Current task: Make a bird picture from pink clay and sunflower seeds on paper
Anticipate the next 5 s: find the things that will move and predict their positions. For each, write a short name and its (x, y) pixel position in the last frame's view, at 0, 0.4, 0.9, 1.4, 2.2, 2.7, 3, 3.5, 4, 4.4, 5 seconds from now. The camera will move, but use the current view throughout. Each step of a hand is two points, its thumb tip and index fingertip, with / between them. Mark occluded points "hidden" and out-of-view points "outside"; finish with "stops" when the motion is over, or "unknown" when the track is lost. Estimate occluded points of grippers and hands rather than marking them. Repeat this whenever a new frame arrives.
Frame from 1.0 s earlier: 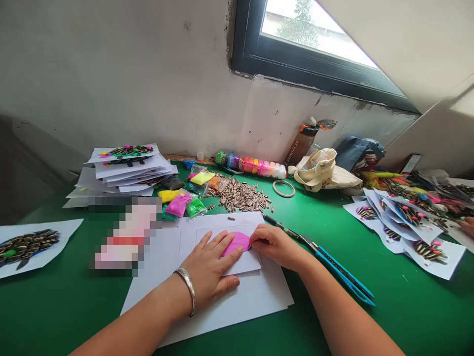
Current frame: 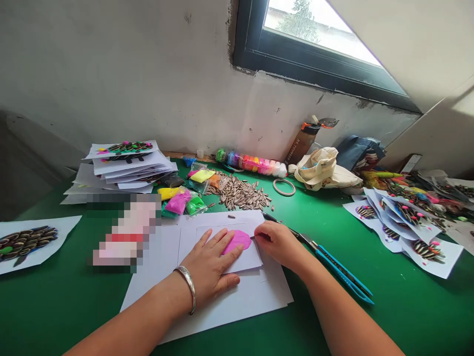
pink clay oval: (238, 241) (237, 241) (236, 240) (236, 241) (235, 241) (236, 241) (238, 243) (228, 241) stops
left hand: (237, 278)/(243, 247) (238, 278)/(243, 247) (236, 278)/(243, 247) (236, 278)/(243, 247) (236, 277)/(244, 246) (237, 279)/(243, 247) (238, 277)/(245, 246) (247, 290)/(250, 254) stops
right hand: (260, 236)/(255, 241) (255, 237)/(250, 239) (254, 238)/(251, 242) (252, 233)/(249, 237) (248, 232)/(245, 235) (248, 230)/(245, 234) (242, 223)/(239, 228) (234, 226)/(233, 234) (232, 227)/(231, 234) (228, 226)/(227, 233) (223, 229)/(224, 237)

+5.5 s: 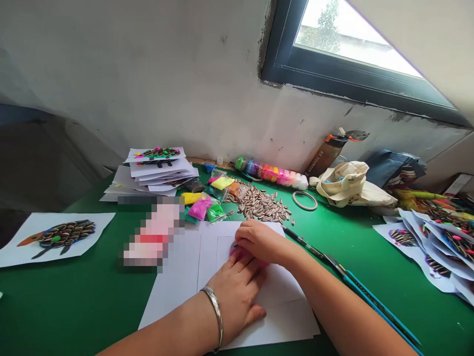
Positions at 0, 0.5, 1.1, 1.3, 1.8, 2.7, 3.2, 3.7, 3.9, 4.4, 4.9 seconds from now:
left hand: (270, 313)/(270, 273) (270, 312)/(268, 273) (271, 310)/(271, 271) (271, 312)/(271, 273) (270, 309)/(271, 271) (267, 307)/(269, 272) (266, 306)/(270, 272) (266, 305)/(271, 273) (263, 303)/(270, 272) (261, 303)/(269, 272) unknown
right hand: (239, 240)/(239, 248) (236, 244)/(237, 253) (244, 238)/(245, 246) (247, 239)/(248, 247) (252, 237)/(253, 245) (268, 237)/(268, 246) (273, 240)/(272, 246) (275, 244)/(276, 252) (278, 240)/(277, 247) (284, 260)/(268, 250) (286, 262)/(266, 252)

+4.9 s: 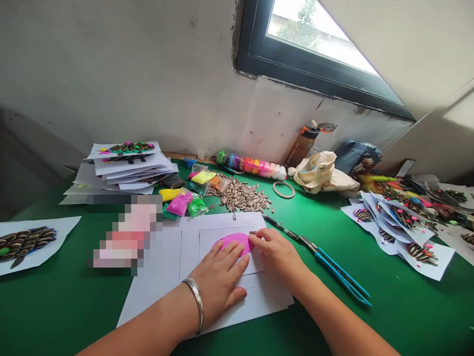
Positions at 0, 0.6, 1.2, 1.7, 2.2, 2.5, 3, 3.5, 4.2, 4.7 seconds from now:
pink clay oval: (235, 242) (233, 242) (225, 243) (221, 245) (231, 245) (226, 247) (225, 248) (223, 249) stops
right hand: (266, 248)/(247, 241) (254, 245)/(246, 247) (237, 244)/(230, 247) (234, 245)/(220, 246) (231, 246)/(224, 249) (229, 248)/(221, 250) (229, 246)/(223, 250) (224, 247)/(219, 249) (223, 250)/(219, 252) (228, 256)/(217, 250)

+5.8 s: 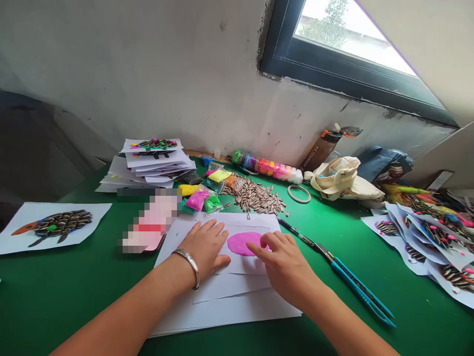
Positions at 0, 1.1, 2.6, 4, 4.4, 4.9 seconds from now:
right hand: (266, 256)/(245, 249) (271, 259)/(254, 255) (267, 264)/(254, 259) (256, 265)/(239, 252) (255, 265)/(238, 251) (281, 262)/(259, 248)

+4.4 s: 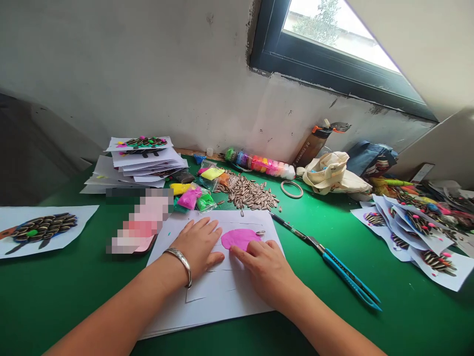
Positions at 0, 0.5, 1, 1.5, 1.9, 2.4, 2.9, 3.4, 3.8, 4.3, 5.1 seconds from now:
right hand: (249, 262)/(231, 248) (274, 257)/(253, 244) (271, 260)/(251, 252) (278, 257)/(256, 251) (277, 255)/(256, 248) (275, 255)/(259, 254) (275, 253)/(258, 249) (275, 250)/(256, 240) (274, 250)/(255, 241) (273, 247)/(255, 236) (272, 248)/(251, 231)

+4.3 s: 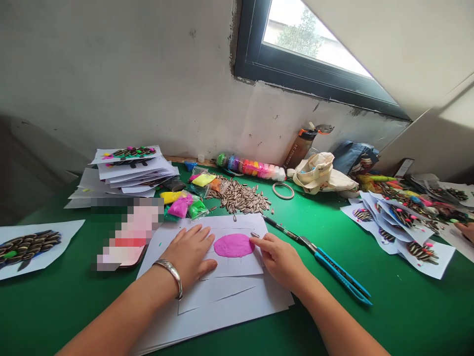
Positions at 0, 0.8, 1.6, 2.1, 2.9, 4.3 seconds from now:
right hand: (266, 250)/(248, 241) (265, 251)/(244, 235) (237, 244)/(225, 240) (258, 230)/(247, 225) (257, 221)/(253, 226) (233, 230)/(228, 237)

